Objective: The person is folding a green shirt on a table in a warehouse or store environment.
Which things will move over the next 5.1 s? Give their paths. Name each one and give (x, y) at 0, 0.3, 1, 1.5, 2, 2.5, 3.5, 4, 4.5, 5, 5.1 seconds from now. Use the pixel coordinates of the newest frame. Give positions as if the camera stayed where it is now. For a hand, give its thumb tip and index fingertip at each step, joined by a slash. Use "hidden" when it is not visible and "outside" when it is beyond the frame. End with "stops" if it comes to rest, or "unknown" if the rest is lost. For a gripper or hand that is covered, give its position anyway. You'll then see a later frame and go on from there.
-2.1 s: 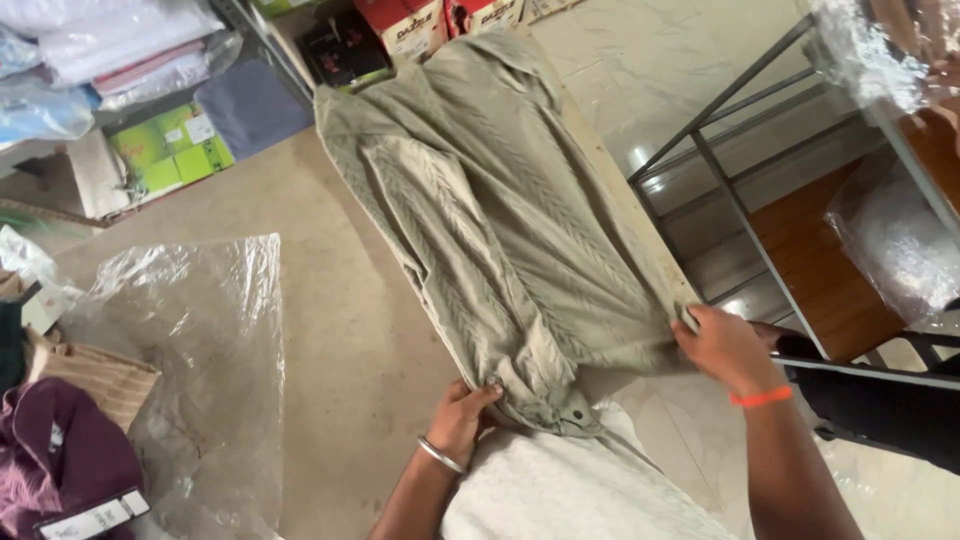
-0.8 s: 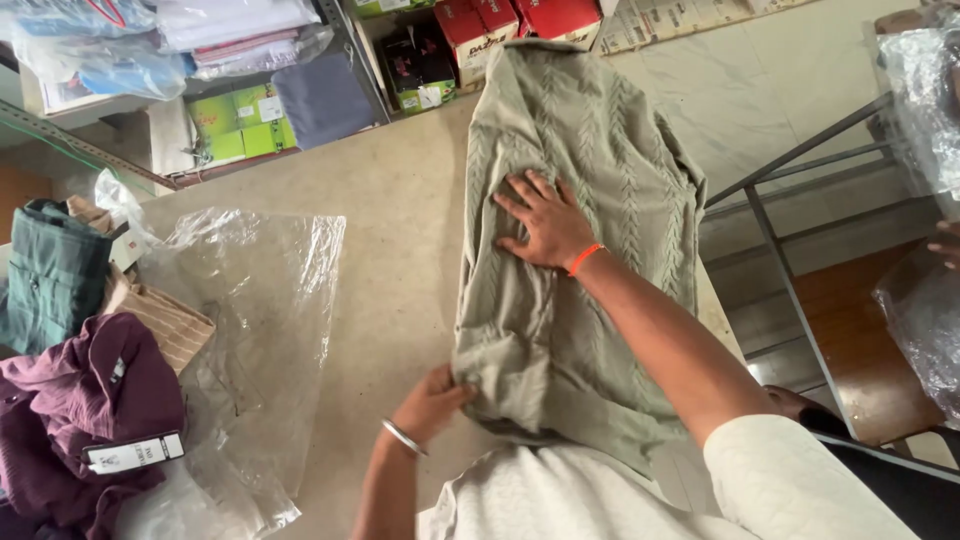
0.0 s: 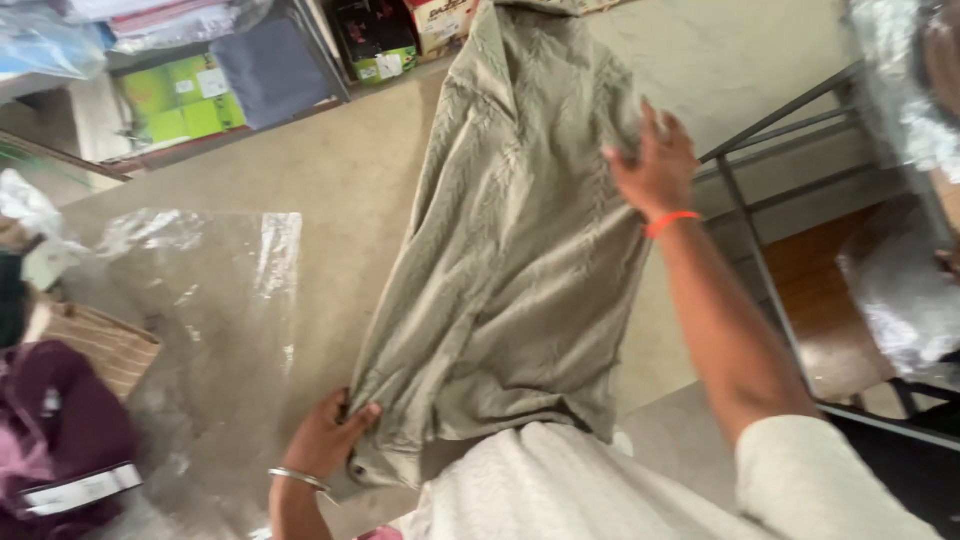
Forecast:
green long-sleeved shirt: (518, 247) (514, 261) (491, 294) (485, 293) (457, 257) (438, 241) (454, 264) (455, 264) (450, 277) (452, 270) (452, 269)
left hand: (378, 411)/(370, 404) (360, 421)/(347, 411) (239, 316)/(220, 306) (232, 332)/(229, 313) (224, 255)/(205, 226) (405, 397)/(361, 337) (314, 444)/(317, 406) (307, 439)/(300, 395) (308, 441)/(308, 399) stops
right hand: (598, 153)/(621, 124) (645, 195)/(664, 180) (619, 345)/(648, 357) (554, 196)/(598, 145) (530, 126)/(565, 84) (613, 283)/(649, 210) (666, 318)/(680, 273) (642, 344)/(675, 279) (622, 379)/(665, 300) (724, 384)/(746, 294) (750, 367)/(778, 297)

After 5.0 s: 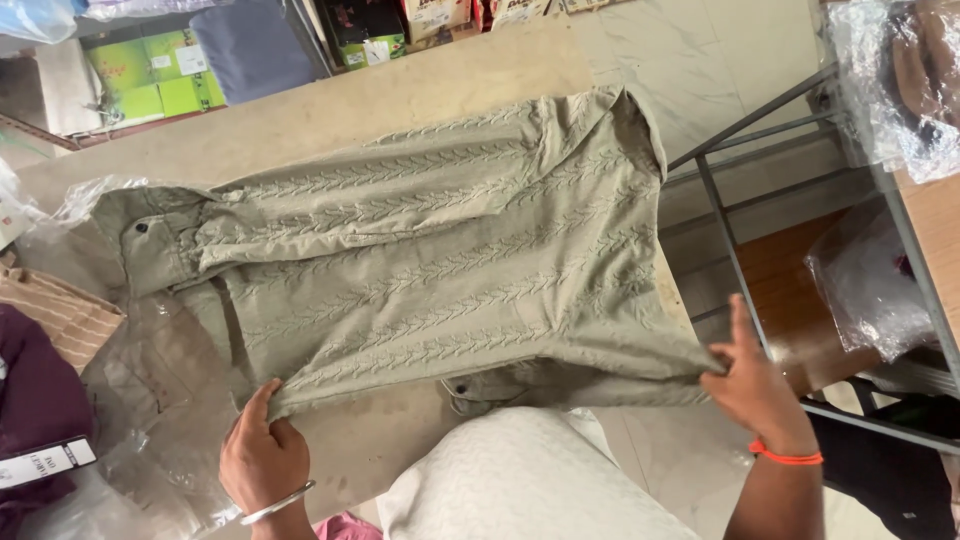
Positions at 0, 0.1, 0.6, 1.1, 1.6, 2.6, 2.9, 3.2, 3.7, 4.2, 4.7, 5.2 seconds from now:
green long-sleeved shirt: (435, 258) (434, 257) (449, 257) (451, 265) (446, 271) (452, 289) (447, 279) (435, 248) (441, 245) (434, 251) (453, 290) (454, 289)
left hand: (270, 424)/(274, 382) (275, 426)/(278, 384) (285, 436)/(287, 393) (281, 435)/(283, 391) (301, 440)/(310, 393) (366, 311)/(308, 284) (370, 296)/(318, 265) (363, 260)/(310, 229) (349, 342)/(279, 316) (312, 425)/(282, 424) (310, 459)/(264, 452) (290, 479)/(258, 457)
right hand: (696, 380)/(720, 293) (722, 365)/(751, 297) (687, 401)/(699, 314) (733, 403)/(746, 330) (748, 465)/(762, 423) (572, 228)/(605, 190) (567, 213)/(595, 174) (561, 179)/(587, 139) (648, 285)/(707, 245) (682, 325)/(695, 318) (686, 369)/(724, 312) (708, 381)/(699, 323)

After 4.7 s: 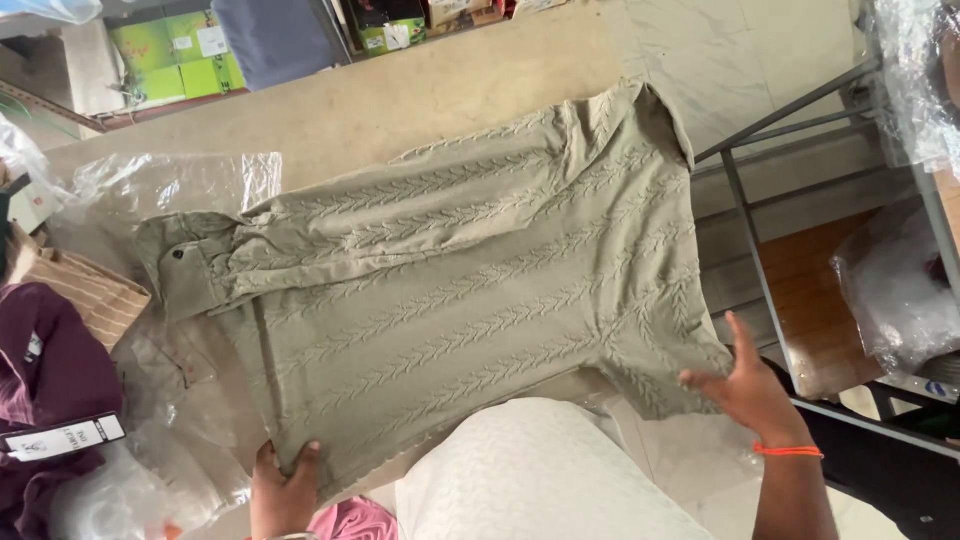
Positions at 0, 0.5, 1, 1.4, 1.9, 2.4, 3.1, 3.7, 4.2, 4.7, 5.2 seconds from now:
green long-sleeved shirt: (458, 285) (459, 284) (459, 292) (461, 292) (458, 274) (456, 262) (459, 255) (451, 232) (457, 238) (461, 248) (459, 235)
left hand: (313, 448)/(268, 440) (293, 467)/(263, 444) (268, 477)/(245, 457) (270, 475)/(244, 455) (227, 374)/(225, 353) (218, 358)/(223, 345) (404, 299)/(370, 260) (349, 323)/(326, 315) (308, 391)/(297, 363) (287, 353)/(266, 331) (377, 282)/(336, 248)
right hand: (691, 372)/(732, 315) (713, 385)/(706, 327) (696, 400)/(714, 344) (718, 395)/(708, 332) (686, 284)/(666, 265) (671, 254)/(659, 230) (565, 256)/(600, 208) (549, 217)/(575, 172) (557, 219)/(579, 173) (559, 222)/(582, 177) (530, 200)/(552, 149)

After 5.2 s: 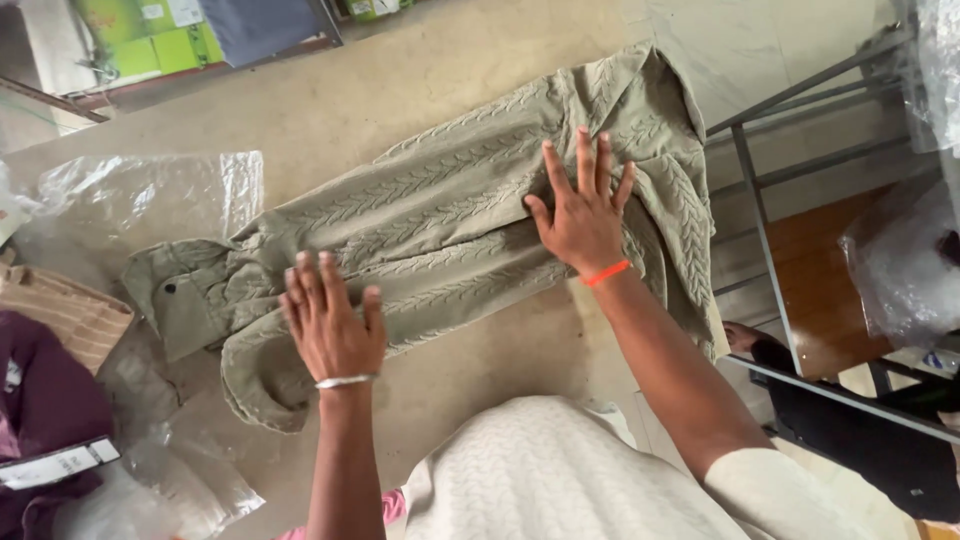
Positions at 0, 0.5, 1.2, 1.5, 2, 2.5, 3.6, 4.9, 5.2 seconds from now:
green long-sleeved shirt: (450, 233) (450, 233) (450, 233) (442, 230) (455, 246) (449, 245) (449, 234) (501, 197) (500, 194)
left hand: (365, 291)/(319, 257) (350, 297)/(297, 270) (340, 292)/(288, 265) (338, 289)/(286, 262) (535, 390)/(509, 307) (418, 420)/(410, 380) (307, 356)/(244, 333) (296, 376)/(269, 376) (286, 378)/(251, 374)
right hand: (528, 199)/(553, 143) (527, 192)/(554, 138) (626, 280)/(705, 226) (661, 331)/(686, 318) (692, 314)/(654, 297) (633, 360)/(639, 324) (549, 268)/(575, 220) (470, 320)/(469, 276) (470, 321)/(467, 280)

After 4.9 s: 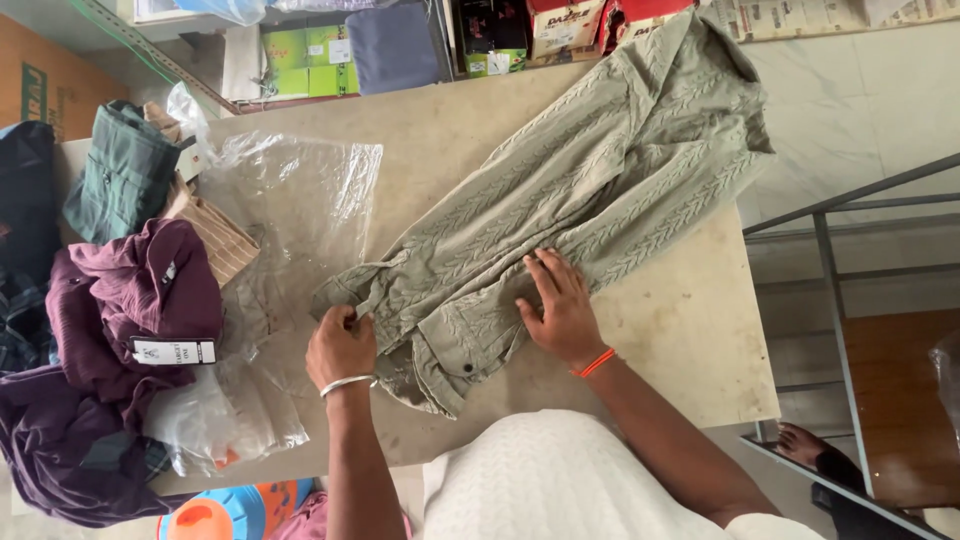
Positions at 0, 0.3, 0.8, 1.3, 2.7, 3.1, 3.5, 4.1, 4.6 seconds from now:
green long-sleeved shirt: (570, 218) (571, 220) (570, 219) (571, 213) (570, 214) (566, 214) (567, 215) (558, 232) (604, 204)
left hand: (368, 318)/(348, 313) (362, 313)/(336, 304) (339, 309)/(322, 290) (365, 343)/(335, 317) (399, 348)/(387, 296) (393, 358)/(391, 314) (401, 363)/(378, 318) (391, 391)/(387, 359) (473, 271)/(480, 264)
right hand: (521, 300)/(528, 258) (521, 301)/(525, 262) (526, 299)/(528, 263) (524, 298)/(526, 262) (518, 428)/(488, 372) (526, 414)/(498, 390) (512, 378)/(499, 370) (543, 413)/(520, 394) (616, 331)/(606, 303)

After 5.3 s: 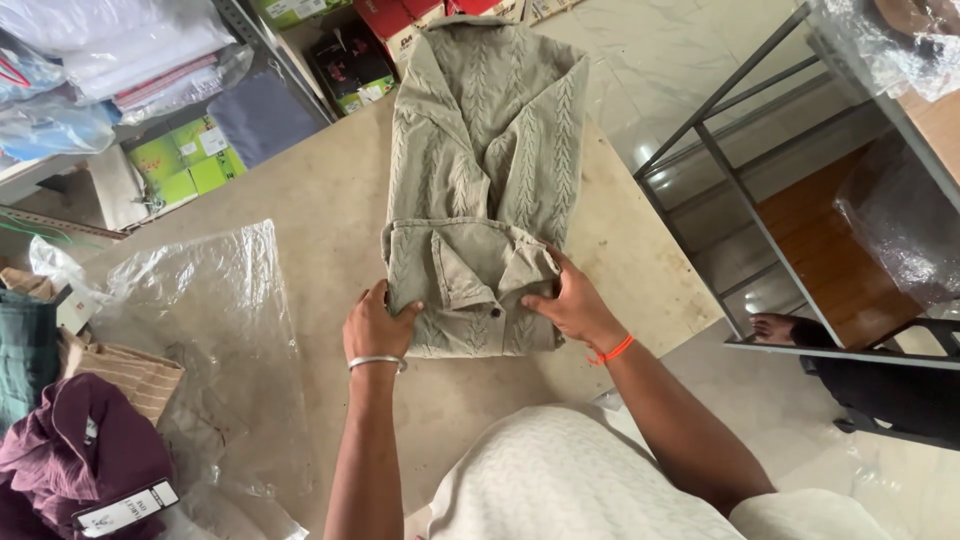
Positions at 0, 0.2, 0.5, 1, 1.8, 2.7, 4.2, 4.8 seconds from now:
green long-sleeved shirt: (483, 195) (482, 195) (477, 193) (476, 180) (468, 178) (432, 273) stops
left hand: (418, 304)/(388, 283) (404, 306)/(391, 293) (398, 314)/(394, 298) (406, 252)/(391, 217) (454, 223)/(445, 193) (458, 365)/(414, 329) (451, 372)/(411, 336) (455, 376)/(415, 341)
right hand: (522, 303)/(536, 243) (525, 313)/(535, 251) (535, 321)/(528, 263) (529, 265)/(552, 208) (466, 265)/(478, 205) (485, 285)/(480, 237) (737, 376)/(756, 385) (738, 350)/(743, 356)

